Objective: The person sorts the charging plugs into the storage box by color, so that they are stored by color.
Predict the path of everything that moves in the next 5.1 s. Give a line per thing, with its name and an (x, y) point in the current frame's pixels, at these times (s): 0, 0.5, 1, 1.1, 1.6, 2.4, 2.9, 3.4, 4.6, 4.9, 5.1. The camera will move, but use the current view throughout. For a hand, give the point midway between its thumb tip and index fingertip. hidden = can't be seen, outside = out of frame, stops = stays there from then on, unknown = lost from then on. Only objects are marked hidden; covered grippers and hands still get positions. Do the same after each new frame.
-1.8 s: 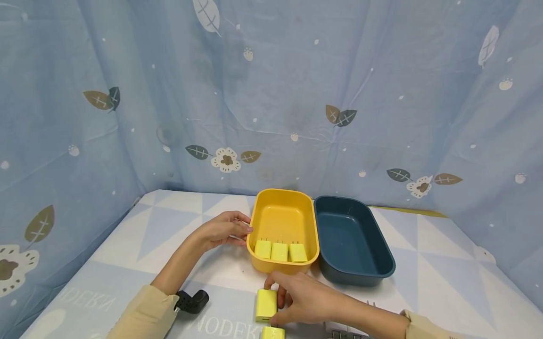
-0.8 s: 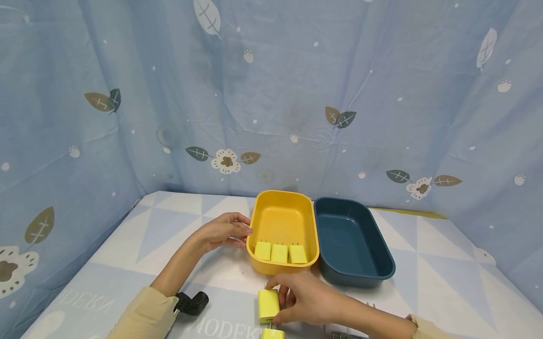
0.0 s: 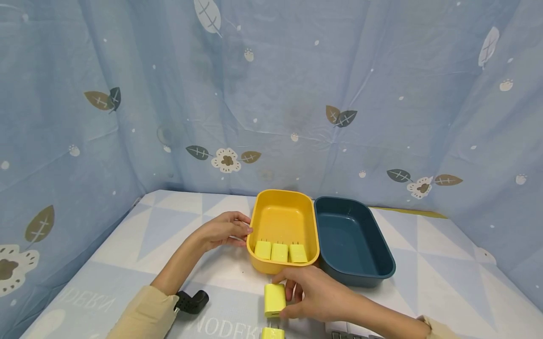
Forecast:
yellow charging plug: (274, 299) (275, 299) (274, 297) (274, 293) (274, 277) (273, 237) (273, 226) (272, 223) (270, 232) stops
right hand: (273, 302) (274, 302) (274, 300) (274, 296) (275, 280) (273, 240) (272, 227) (270, 225) (270, 227) (270, 229) (273, 231)

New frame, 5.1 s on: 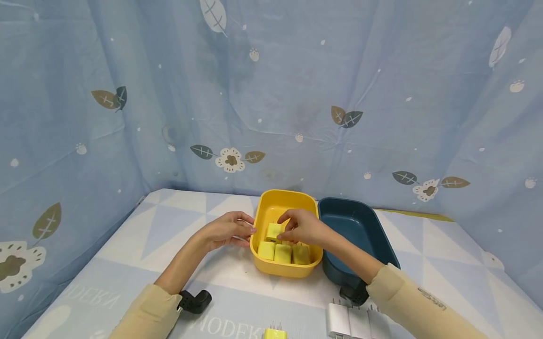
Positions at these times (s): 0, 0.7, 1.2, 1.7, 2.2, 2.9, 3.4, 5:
right hand: (276, 232) (289, 231) (296, 245) (292, 273) (289, 314) (280, 335) outside outside

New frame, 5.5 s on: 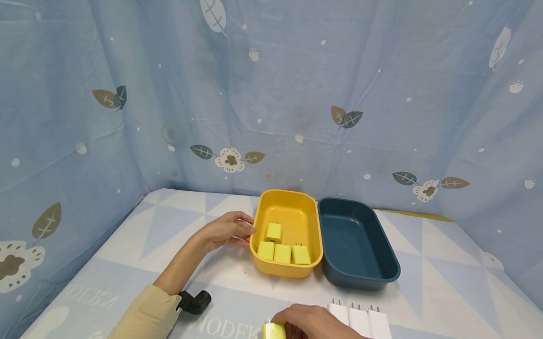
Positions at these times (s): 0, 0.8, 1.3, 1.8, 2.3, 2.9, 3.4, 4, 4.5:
yellow charging plug: (274, 331) (279, 331) (281, 329) (285, 319) (293, 294) (299, 266) (300, 250) (299, 234) (297, 228)
right hand: (274, 338) (283, 336) (283, 332) (287, 319) (294, 294) (301, 268) (302, 252) (301, 237) (299, 231)

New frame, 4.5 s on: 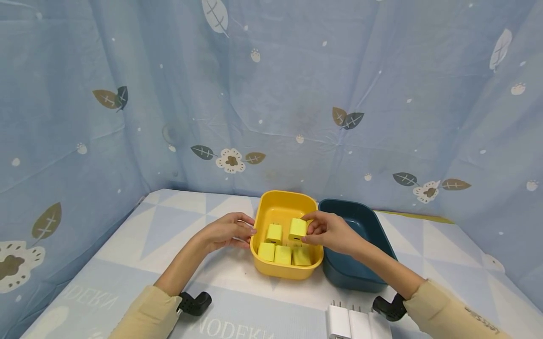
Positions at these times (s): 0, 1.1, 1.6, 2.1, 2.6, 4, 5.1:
right hand: (300, 232) (293, 225) (294, 224) (302, 229) (311, 235) (331, 304) (334, 327)

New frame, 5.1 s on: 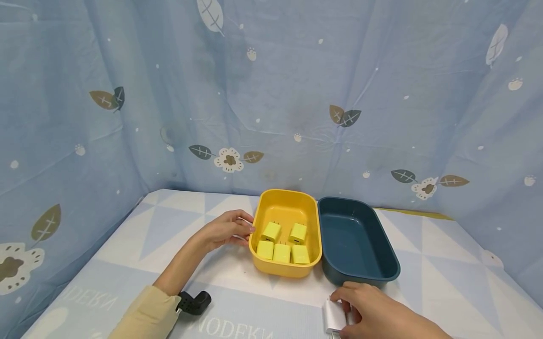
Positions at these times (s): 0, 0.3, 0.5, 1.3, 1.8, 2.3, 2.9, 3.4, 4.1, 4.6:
white charging plug: (334, 315) (331, 313) (328, 311) (327, 306) (331, 303) (343, 286) (350, 261) (349, 255) (343, 257) (341, 259)
right hand: (331, 324) (327, 320) (325, 318) (325, 313) (328, 307) (342, 290) (351, 262) (349, 257) (344, 261) (340, 262)

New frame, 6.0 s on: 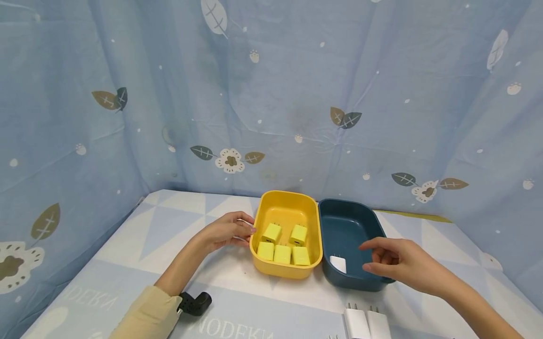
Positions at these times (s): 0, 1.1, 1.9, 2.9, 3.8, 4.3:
white charging plug: (356, 324) (356, 324) (356, 324) (353, 322) (348, 315) (349, 314)
right hand: (360, 260) (354, 311) (354, 329) (349, 326) (343, 318) (346, 319)

